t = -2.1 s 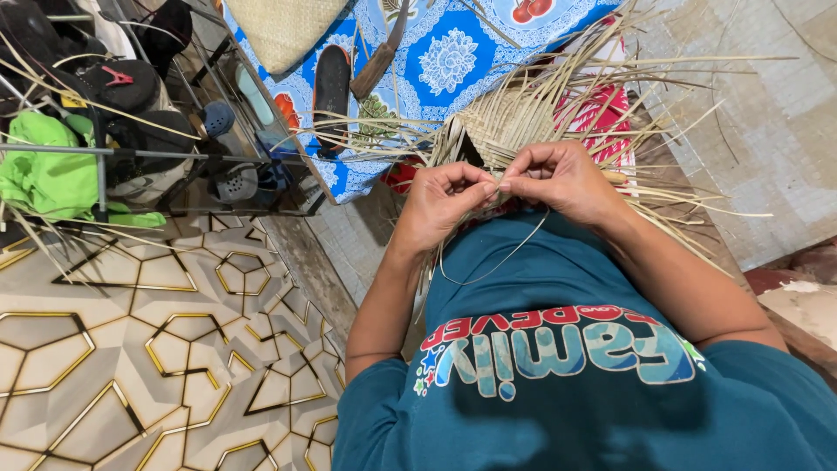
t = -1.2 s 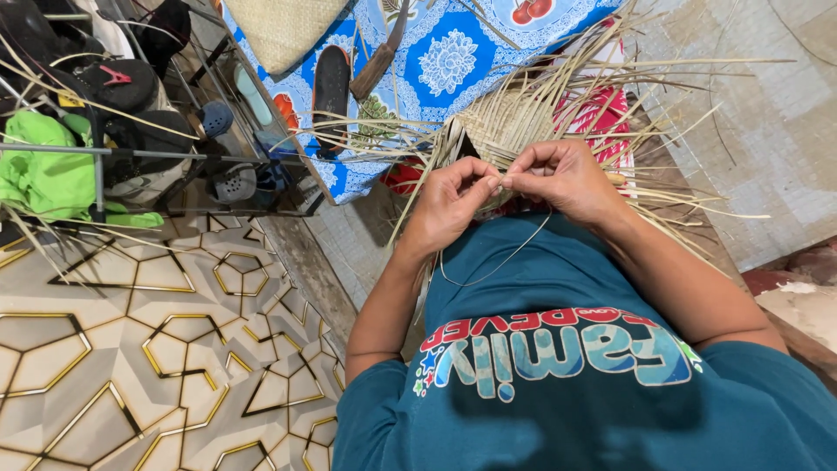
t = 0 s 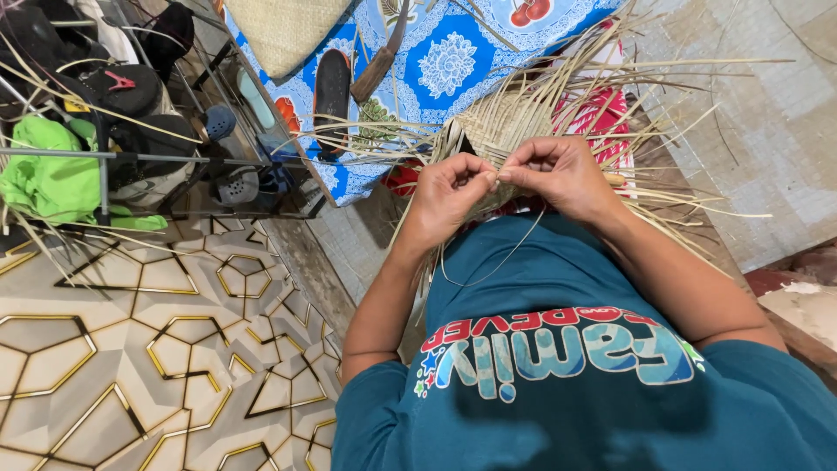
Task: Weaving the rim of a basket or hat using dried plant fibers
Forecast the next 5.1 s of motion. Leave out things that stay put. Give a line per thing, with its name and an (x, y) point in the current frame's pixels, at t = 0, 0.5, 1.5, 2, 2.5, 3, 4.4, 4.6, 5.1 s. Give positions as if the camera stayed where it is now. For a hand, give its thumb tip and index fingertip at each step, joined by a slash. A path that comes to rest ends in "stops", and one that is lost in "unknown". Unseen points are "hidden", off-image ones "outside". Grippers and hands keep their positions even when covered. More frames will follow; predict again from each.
long dried fiber strip: (515, 249) (513, 244) (515, 245) (519, 246) (520, 228) (515, 223) (504, 220) stops
right hand: (495, 176)/(501, 167) (495, 179)/(499, 170) (496, 175)/(500, 170) (522, 156)/(529, 147) (510, 178)/(505, 177) (515, 179)/(507, 179) (512, 178)/(500, 169) (507, 177)/(498, 172) (510, 175)/(507, 179)

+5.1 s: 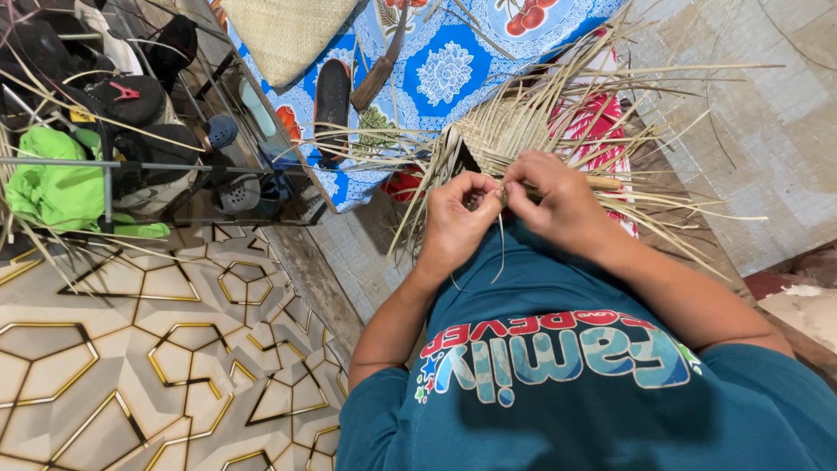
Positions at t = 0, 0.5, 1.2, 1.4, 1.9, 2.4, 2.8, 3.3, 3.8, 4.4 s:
long dried fiber strip: (501, 229) (509, 228) (477, 184) (474, 190) (475, 191) (465, 198) (508, 144) (555, 227) (509, 215) (497, 186)
thin fiber sliver: hidden hidden hidden hidden hidden hidden (407, 224) (400, 77) (397, 89) (393, 101)
left hand: (501, 194)/(503, 192) (500, 183)/(497, 186) (471, 182)/(469, 196) (458, 198)/(464, 211) (445, 226)/(444, 235) (420, 245)/(416, 257) (381, 244)/(378, 258) (398, 55)/(403, 63) (487, 104)/(498, 113) (474, 202)/(476, 195)
right hand: (508, 183)/(505, 187) (506, 184)/(509, 187) (499, 164)/(496, 171) (512, 146)/(505, 148) (532, 135)/(515, 137) (542, 121)/(531, 125) (635, 64)/(621, 65) (667, 120)/(655, 127) (595, 141)/(595, 146) (531, 199)/(530, 192)

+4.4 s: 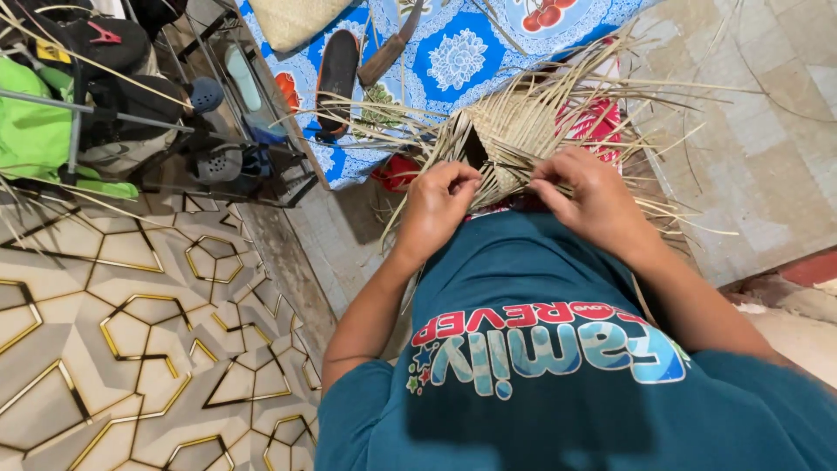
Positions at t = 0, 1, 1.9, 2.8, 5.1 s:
left hand: (478, 185)/(481, 178) (482, 170)/(486, 163) (484, 165)/(487, 156) (480, 167)/(477, 156) (485, 155)/(474, 168)
right hand: (536, 186)/(536, 179) (543, 178)/(533, 162) (542, 178)/(528, 168) (532, 189)/(505, 166) unknown

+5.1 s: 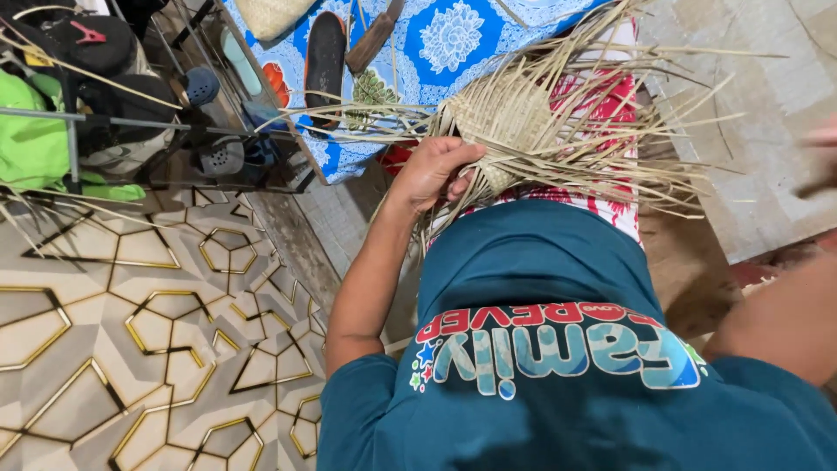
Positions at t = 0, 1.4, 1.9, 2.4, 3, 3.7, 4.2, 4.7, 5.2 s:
left hand: (478, 151)/(468, 166) (490, 151)/(488, 176) (490, 165)/(485, 167) (477, 168)/(483, 155) (482, 162)/(487, 155) (482, 159)/(470, 151) (485, 158)/(481, 161) (468, 151)/(480, 161) (471, 145)/(478, 168)

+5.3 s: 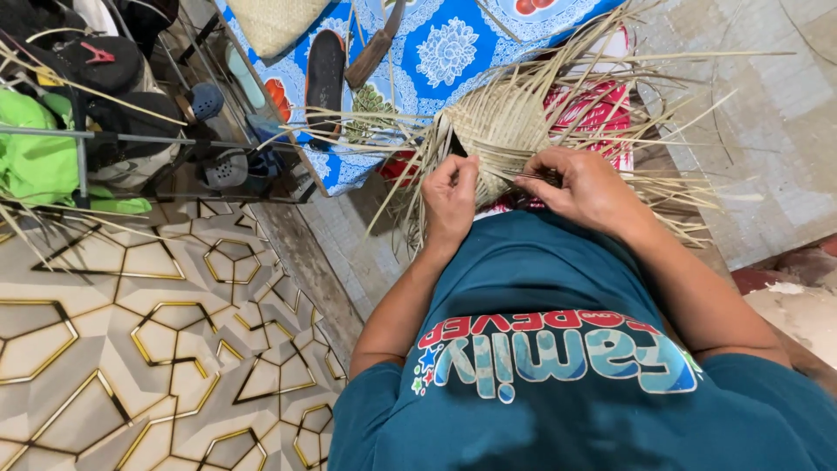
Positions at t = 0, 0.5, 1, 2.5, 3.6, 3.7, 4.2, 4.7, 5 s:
left hand: (469, 158)/(476, 182) (481, 170)/(487, 182) (474, 166)/(484, 179) (483, 176)/(480, 182) (467, 161)/(472, 177) (466, 162)/(471, 179) (476, 163)/(476, 180) (482, 168)/(483, 184) (492, 171)/(491, 182)
right hand: (524, 189)/(529, 184) (516, 181)/(524, 175) (513, 193)/(517, 175) (508, 179)/(512, 161) (707, 206)/(679, 170) (666, 218)/(627, 188) (545, 193)/(517, 185) (545, 197)/(514, 183) (549, 201)/(523, 192)

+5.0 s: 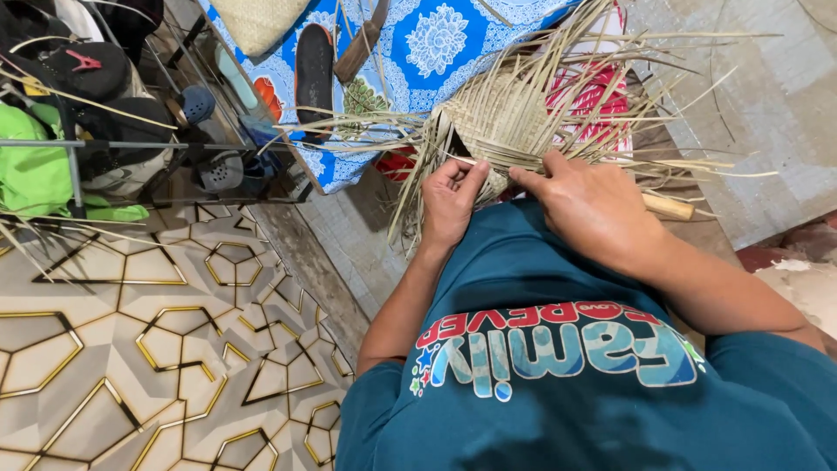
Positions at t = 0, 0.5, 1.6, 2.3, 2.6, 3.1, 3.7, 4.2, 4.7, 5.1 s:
wooden-handled weaving tool: (660, 205) hidden (618, 205) (616, 203) (619, 205) hidden hidden hidden hidden hidden
left hand: (487, 164)/(487, 176) (474, 156)/(472, 164) (309, 133)/(312, 123) (388, 162)/(401, 129) (457, 165)/(464, 156) (465, 166)/(464, 162) (467, 159)/(469, 157) (474, 159)/(472, 161) stops
right hand: (546, 192)/(520, 184) (533, 181)/(503, 172) (518, 184)/(506, 180) (509, 181)/(499, 176) (510, 181)/(500, 172) stops

